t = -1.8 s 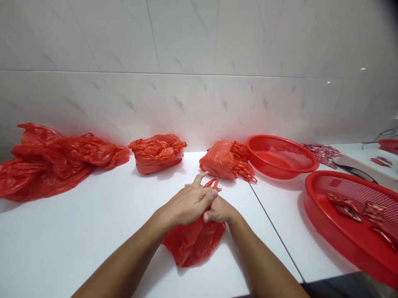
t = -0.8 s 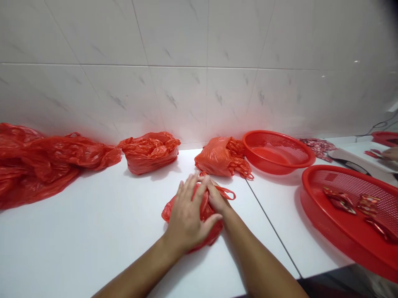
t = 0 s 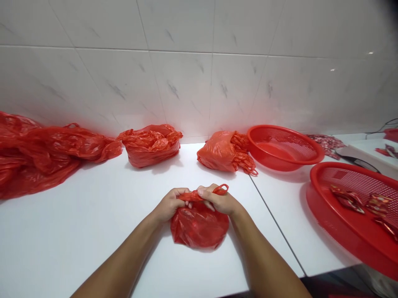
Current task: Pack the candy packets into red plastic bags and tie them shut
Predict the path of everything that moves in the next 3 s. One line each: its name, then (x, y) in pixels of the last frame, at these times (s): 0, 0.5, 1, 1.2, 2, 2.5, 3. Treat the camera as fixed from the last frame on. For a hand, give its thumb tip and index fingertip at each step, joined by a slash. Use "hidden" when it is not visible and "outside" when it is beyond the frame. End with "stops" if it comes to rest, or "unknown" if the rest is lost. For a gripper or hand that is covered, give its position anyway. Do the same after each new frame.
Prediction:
red plastic bag: (200, 222) (196, 238) (199, 229) (197, 215) (190, 198) (196, 195) (195, 193)
left hand: (189, 208)/(188, 206) (189, 194)/(197, 200) (181, 181)/(189, 189) (171, 175)/(178, 179) (162, 172)/(152, 179) (203, 207)/(199, 179) (204, 203)/(199, 183)
right hand: (198, 190)/(214, 211) (198, 203)/(198, 216) (201, 186)/(198, 198) (220, 172)/(205, 170) (227, 175)/(221, 167) (207, 180)/(200, 176) (204, 187)/(202, 187)

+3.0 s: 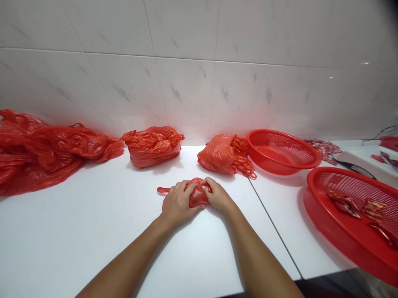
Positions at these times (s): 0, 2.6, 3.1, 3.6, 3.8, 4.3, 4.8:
red plastic bag: hidden hidden hidden hidden hidden (149, 105) (200, 191)
red bag stuffed with plastic bags: (154, 147) (154, 147) (159, 151) (163, 153) (165, 154) (167, 145) (167, 145)
left hand: (203, 204)/(199, 185) (153, 155)/(153, 150) unknown
right hand: (204, 188)/(202, 188) (209, 183)/(210, 186) (210, 180)/(211, 184) (210, 181)/(211, 184) (210, 181)/(211, 184) (210, 181)/(212, 184) (215, 177)/(205, 169)

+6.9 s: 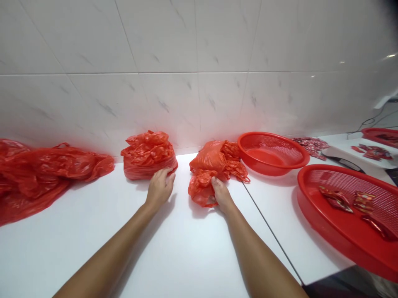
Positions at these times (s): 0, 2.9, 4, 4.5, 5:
red plastic bag: (202, 189) (185, 193) (187, 203) (184, 214) (190, 215)
left hand: (177, 177)/(177, 171) (198, 213)/(193, 217) unknown
right hand: (212, 176)/(204, 177) (184, 211)/(175, 205) (202, 199)/(196, 191) (203, 201)/(196, 197) (214, 192)/(209, 191)

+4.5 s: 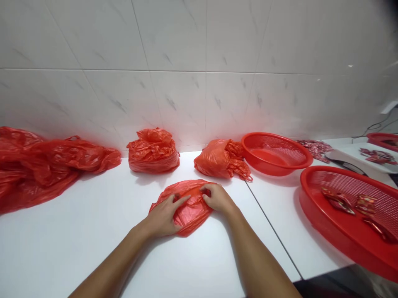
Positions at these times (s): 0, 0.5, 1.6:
left hand: (177, 224)/(191, 197) (187, 233)/(192, 202) (186, 226)/(184, 194)
right hand: (206, 196)/(199, 192) (217, 188)/(212, 186) (195, 219)/(197, 191)

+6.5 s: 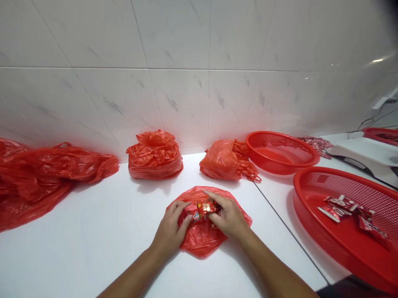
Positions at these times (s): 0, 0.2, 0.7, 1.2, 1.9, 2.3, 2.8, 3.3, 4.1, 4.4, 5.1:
red plastic bag: (205, 223) (205, 224) (202, 223) (202, 223) (203, 219) (202, 219) (203, 222) (198, 212) (195, 211) (196, 210) (199, 211)
bunch of red and gold candy packets: (201, 211) (203, 215) (201, 215) (206, 217) (203, 218) (205, 216) (205, 221) (196, 210) (195, 210) (195, 210) (199, 209)
left hand: (189, 215)/(192, 205) (194, 227)/(198, 209) (179, 219)/(182, 208) (197, 231)/(204, 212) (194, 227)/(201, 209) (195, 228)/(201, 209) (197, 229)/(199, 208) (173, 212)/(173, 193) (157, 208)/(161, 195) (157, 214)/(166, 202) (162, 218)/(169, 204)
right hand: (211, 214)/(201, 192) (207, 223)/(196, 201) (231, 184)/(227, 190) (216, 200)/(217, 191) (217, 221)/(202, 197) (218, 194)/(216, 188) (214, 207)/(205, 191) (232, 198)/(228, 191) (236, 185)/(237, 185) (223, 189)/(228, 181) (237, 200)/(232, 194)

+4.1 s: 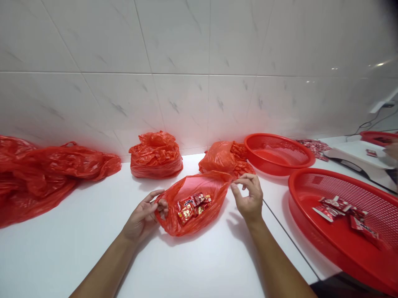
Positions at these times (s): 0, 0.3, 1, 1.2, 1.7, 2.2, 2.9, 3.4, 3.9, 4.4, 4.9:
red plastic bag: (193, 207) (194, 206) (197, 208) (197, 209) (198, 205) (184, 201) (233, 242) (225, 245) (207, 244) stops
left hand: (158, 203)/(162, 192) (158, 210)/(166, 198) (162, 213)/(169, 200) (162, 212)/(168, 199) (160, 203)/(160, 192) (149, 153)/(146, 140) (155, 179)/(149, 153) (206, 218)/(211, 202) (202, 205)/(199, 206) (199, 218)/(202, 213) (193, 200)/(200, 204)
right hand: (232, 184)/(234, 184) (221, 188)/(226, 180) (234, 199)/(230, 194) (227, 199)/(229, 196) (237, 181)/(237, 188) (248, 158)/(242, 169) (237, 180)/(237, 151) (226, 198)/(234, 153) (190, 216)/(193, 181) (205, 192)/(195, 217) (201, 199)/(201, 212)

